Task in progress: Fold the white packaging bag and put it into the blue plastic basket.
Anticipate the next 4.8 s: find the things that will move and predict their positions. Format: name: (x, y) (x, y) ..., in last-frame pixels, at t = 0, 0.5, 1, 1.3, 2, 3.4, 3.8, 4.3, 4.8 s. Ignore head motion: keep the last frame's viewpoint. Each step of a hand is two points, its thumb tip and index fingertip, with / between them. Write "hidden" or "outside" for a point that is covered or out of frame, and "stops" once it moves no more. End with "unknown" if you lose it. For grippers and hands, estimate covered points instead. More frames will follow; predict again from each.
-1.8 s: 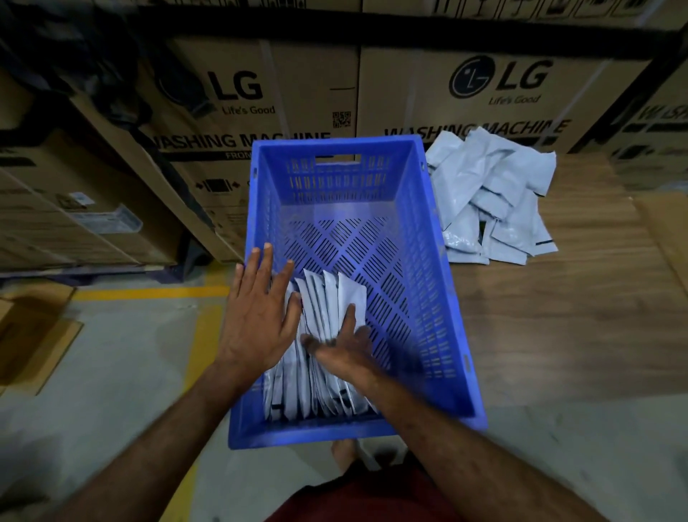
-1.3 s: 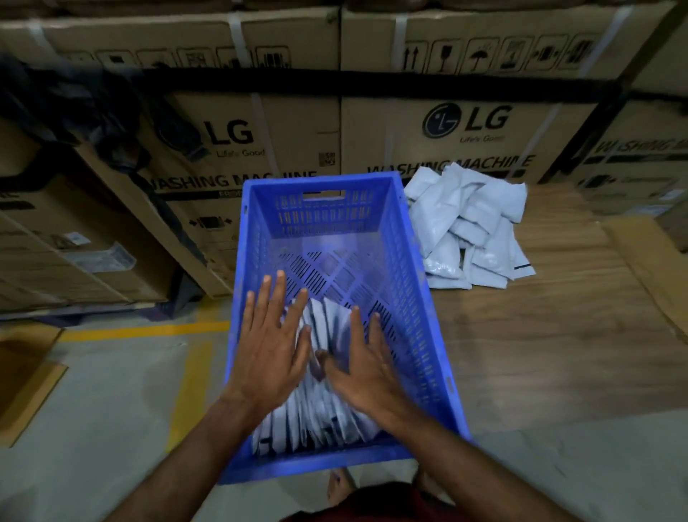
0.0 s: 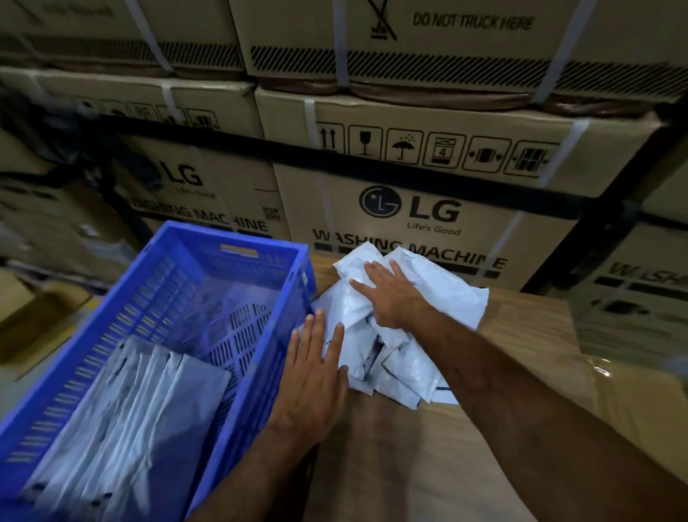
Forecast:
white packaging bag with black stripe: (356, 296) (367, 356) (380, 486) (376, 489) (382, 493) (381, 487) (386, 506) (382, 488) (384, 486)
left hand: (341, 364)/(336, 322) (338, 384)/(336, 341) (351, 494)/(353, 451) (357, 478)/(360, 439) (390, 497)/(395, 455) (361, 491)/(376, 451) (351, 478)/(373, 425) (352, 473)/(355, 436) (377, 487)/(375, 442)
right hand: (372, 313)/(352, 274) (400, 380)/(386, 341) outside/(401, 468) (380, 498)/(389, 451) (421, 500)/(432, 460) (407, 516)/(408, 466) outside/(416, 456) (373, 495)/(376, 448) (401, 496)/(412, 450)

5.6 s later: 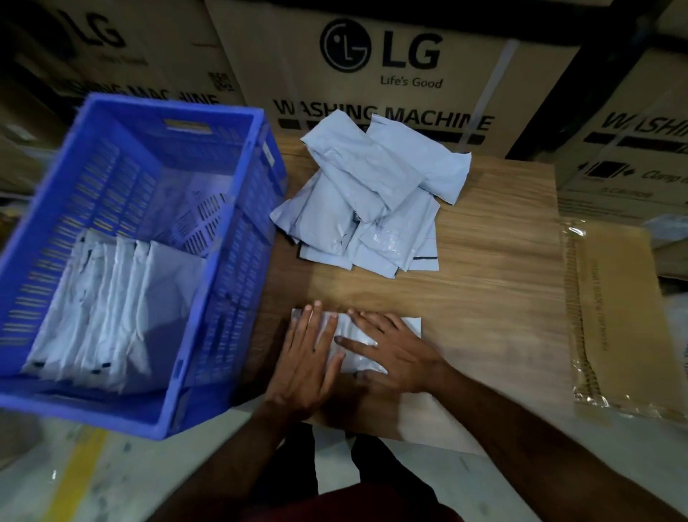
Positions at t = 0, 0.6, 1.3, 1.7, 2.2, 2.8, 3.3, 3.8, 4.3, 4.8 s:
white packaging bag with black stripe: (356, 342) (376, 291) (167, 231) (151, 276) (178, 315) (166, 311) (171, 314) stops
left hand: (337, 350)/(330, 314) (340, 317)/(328, 266) (85, 260)/(68, 207) (60, 264)/(63, 227) (61, 268)/(79, 243) (55, 268)/(77, 244) (95, 285)/(117, 249) (204, 258)/(223, 210) (327, 233)/(331, 202) (335, 227)/(335, 194)
right hand: (358, 368)/(341, 330) (372, 322)/(365, 279) (145, 263)/(161, 213) (125, 283)/(159, 254) (145, 301)/(196, 283) (96, 309)/(175, 286) (97, 293)/(150, 249) (292, 287)/(311, 238) (366, 196)/(375, 169) (375, 198)/(367, 159)

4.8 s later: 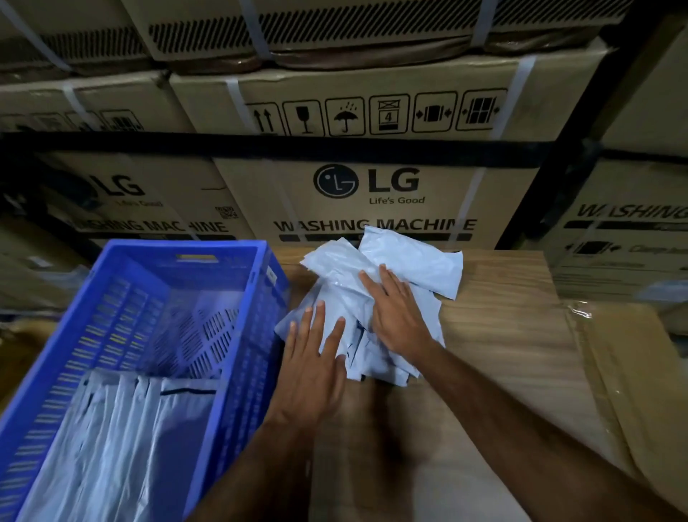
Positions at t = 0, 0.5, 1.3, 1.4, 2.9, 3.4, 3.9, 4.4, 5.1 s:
white packaging bag with black stripe: (353, 277) (381, 467) (382, 467) (382, 466) (384, 470) (387, 460) (374, 469) (384, 461) (379, 462)
left hand: (341, 351)/(338, 315) (340, 479)/(340, 437) (359, 459)/(353, 419) (360, 459)/(354, 419) (370, 485)/(355, 424) (351, 476)/(376, 427) (346, 436)/(329, 400) (355, 448)/(352, 412) (382, 453)/(375, 414)
right hand: (377, 307)/(365, 272) (407, 506)/(381, 458) (380, 468)/(381, 425) (380, 467)/(381, 425) (385, 476)/(391, 430) (411, 483)/(397, 437) (420, 470)/(407, 419) (375, 469)/(373, 422) (409, 465)/(411, 422)

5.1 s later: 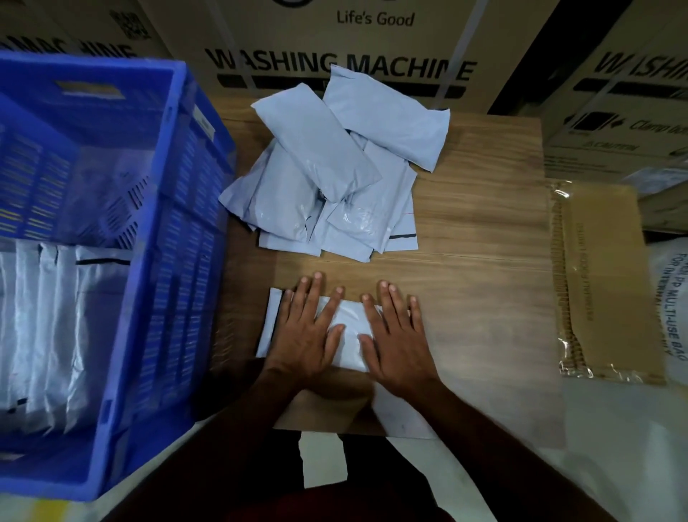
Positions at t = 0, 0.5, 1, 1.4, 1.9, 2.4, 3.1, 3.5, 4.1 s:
white packaging bag with black stripe: (335, 332) (331, 315) (357, 289) (307, 237) (73, 239) (137, 320) (90, 328) (93, 325) (106, 339)
left hand: (338, 323)/(334, 289) (292, 334)/(284, 292) (300, 302)/(292, 251) (222, 274)/(203, 207) outside outside outside outside outside
right hand: (365, 333)/(371, 297) (314, 341)/(290, 308) (345, 314)/(323, 272) (289, 271)/(262, 221) (40, 262)/outside (90, 335)/(125, 289) outside/(100, 291) outside/(97, 291) outside

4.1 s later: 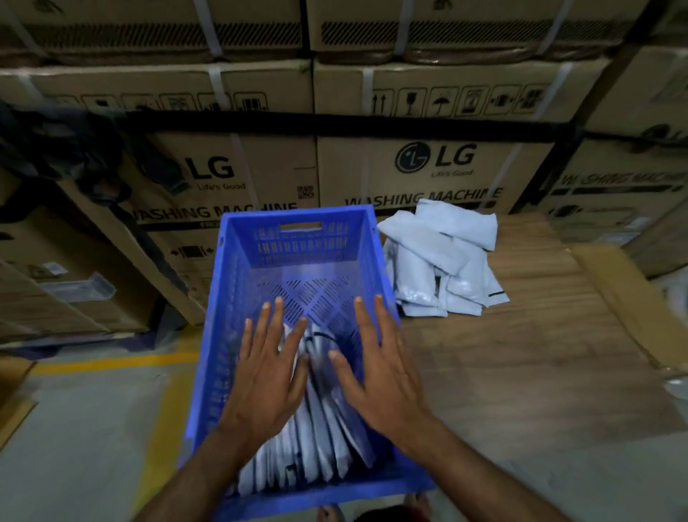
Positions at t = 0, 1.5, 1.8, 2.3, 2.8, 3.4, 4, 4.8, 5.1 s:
white packaging bag with black stripe: (424, 242) (471, 359) (480, 383) (471, 389) (477, 389) (468, 389) (478, 384) (474, 372) (475, 375)
left hand: (304, 353)/(302, 316) (457, 348)/(443, 326) (474, 377)/(454, 357) (473, 379)/(454, 354) (494, 379)/(479, 353) (466, 382)/(443, 355) (492, 391)/(477, 356) (458, 357)/(438, 339) (462, 371)/(446, 346)
right hand: (333, 351)/(364, 297) (521, 359)/(490, 346) (517, 387)/(501, 352) (488, 385)/(479, 355) (515, 371)/(509, 344) (485, 383)/(475, 353) (518, 412)/(503, 365) (530, 367)/(507, 338) (483, 379)/(471, 346)

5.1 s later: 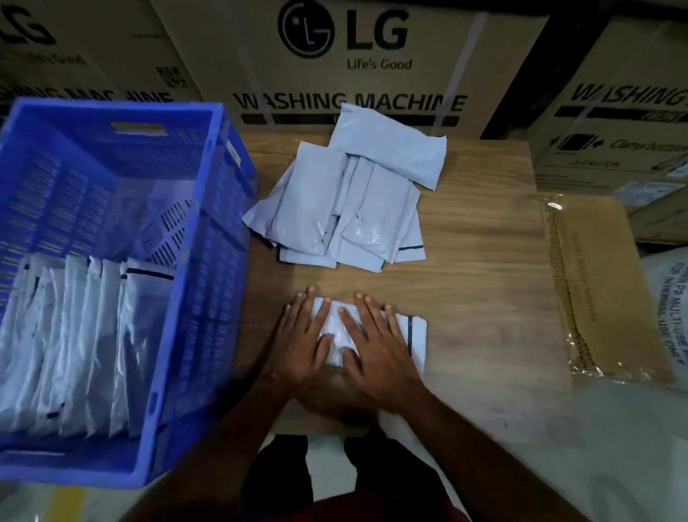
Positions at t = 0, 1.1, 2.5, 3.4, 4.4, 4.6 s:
white packaging bag with black stripe: (358, 337) (358, 341) (212, 233) (187, 330) (150, 326) (156, 326)
left hand: (327, 335)/(324, 302) (360, 337)/(350, 303) (118, 285)/(100, 226) outside/(9, 286) outside/(22, 291) (15, 301)/(45, 266)
right hand: (347, 348)/(347, 309) (372, 363)/(377, 313) (195, 277)/(187, 227) (135, 330)/(180, 307) (52, 331)/(141, 291) (16, 321)/(85, 256)

